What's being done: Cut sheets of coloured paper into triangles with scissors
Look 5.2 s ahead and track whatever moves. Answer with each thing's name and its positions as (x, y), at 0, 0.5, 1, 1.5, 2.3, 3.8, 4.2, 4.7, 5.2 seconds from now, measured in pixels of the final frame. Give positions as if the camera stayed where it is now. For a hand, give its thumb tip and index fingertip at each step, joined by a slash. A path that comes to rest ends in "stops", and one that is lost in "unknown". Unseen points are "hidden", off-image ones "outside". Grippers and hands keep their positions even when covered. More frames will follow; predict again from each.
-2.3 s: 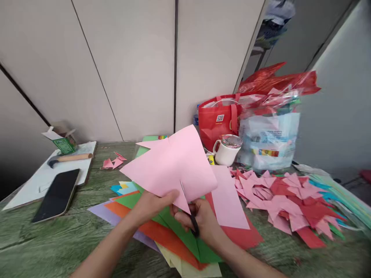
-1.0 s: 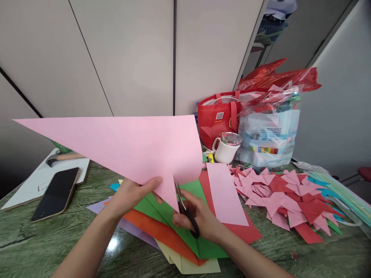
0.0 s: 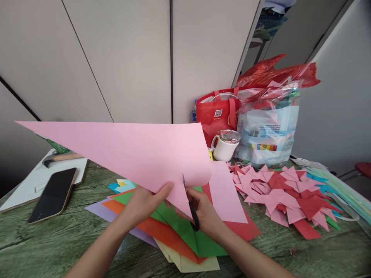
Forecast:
black-handled scissors: (191, 208) (193, 209) (193, 210) (193, 208) (194, 203) (194, 203) (193, 194) (192, 180) (193, 180)
folded pink paper sheet: (142, 154) (148, 156) (148, 156) (149, 156) (152, 159) (152, 159) (155, 159) (155, 165) (157, 165)
left hand: (171, 185)/(169, 196) (177, 185)/(174, 204) (177, 185)/(175, 204) (177, 185)/(175, 203) (181, 190)/(179, 208) (182, 190)/(180, 212) (166, 178)/(164, 172) (170, 183)/(169, 181) (171, 182)/(169, 178)
right hand: (172, 214)/(175, 204) (173, 211)/(176, 204) (174, 208)/(178, 205) (175, 206)/(177, 206) (176, 207)/(179, 199) (178, 199)/(179, 203) (175, 208)/(178, 199) (178, 203)/(178, 189) (178, 203)/(179, 189)

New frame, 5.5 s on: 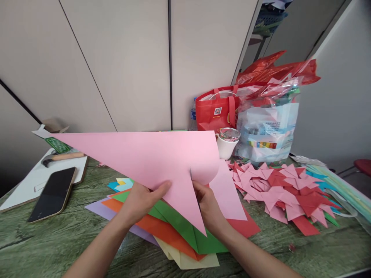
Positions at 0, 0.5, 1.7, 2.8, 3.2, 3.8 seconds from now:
folded pink paper sheet: (155, 163) (156, 163) (165, 171) (165, 171) (164, 171) (164, 184)
left hand: (169, 181)/(167, 178) (170, 180)/(168, 178) (168, 179)/(164, 165) (168, 178)/(164, 166) (167, 178)/(164, 164) (164, 190)/(159, 173)
right hand: (177, 202)/(177, 189) (178, 202)/(178, 189) (180, 199)/(185, 189) (179, 198)/(182, 191) (180, 199)/(182, 190) (179, 200)/(179, 186)

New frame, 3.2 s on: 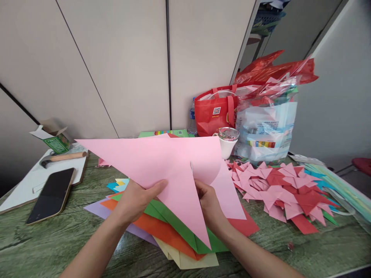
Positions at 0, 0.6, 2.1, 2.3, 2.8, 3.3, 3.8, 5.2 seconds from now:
black-handled scissors: (192, 170) (190, 176) (182, 180) (182, 180) (187, 178) (187, 178) (187, 179) (191, 198)
folded pink paper sheet: (163, 171) (163, 184) (157, 197) (156, 197) (159, 192) (163, 196) (162, 196) (158, 194)
left hand: (166, 178)/(163, 164) (163, 190)/(159, 173) (158, 200)/(156, 197) (158, 200)/(156, 195) (153, 195)/(153, 188) (154, 198)/(154, 196) (155, 198)/(155, 194) (147, 195)/(144, 177)
right hand: (179, 199)/(181, 190) (178, 200)/(178, 186) (172, 211)/(174, 200) (172, 211)/(173, 200) (178, 202)/(180, 197) (178, 203)/(180, 194) (177, 203)/(180, 196) (182, 205)/(177, 197)

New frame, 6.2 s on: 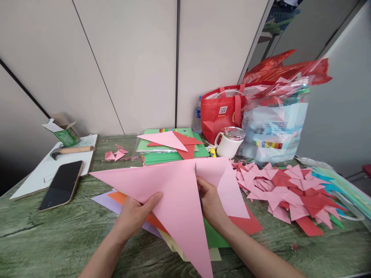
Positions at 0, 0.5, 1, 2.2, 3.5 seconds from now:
black-handled scissors: (198, 185) (198, 187) (199, 191) (192, 194) (228, 178)
folded pink paper sheet: (169, 196) (169, 196) (170, 196) (159, 148) (163, 137)
pink paper strip: (212, 170) (212, 170) (212, 170) (226, 184) (236, 194)
left hand: (159, 192)/(157, 177) (160, 192)/(158, 178) (161, 192)/(159, 178) (153, 145)/(152, 145) unknown
right hand: (182, 195)/(183, 184) (183, 195)/(183, 186) (184, 194)/(184, 186) (204, 200)/(190, 189) (216, 177)/(218, 174)

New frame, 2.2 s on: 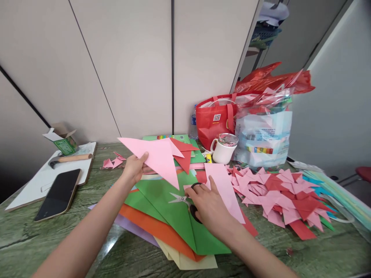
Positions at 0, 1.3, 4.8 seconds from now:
black-handled scissors: (189, 201) (222, 184) hidden
folded pink paper sheet: (157, 156) (159, 144) (159, 144)
folded green paper sheet: (174, 210) hidden (166, 188)
right hand: (200, 206)/(187, 196) (211, 183)/(213, 180) unknown

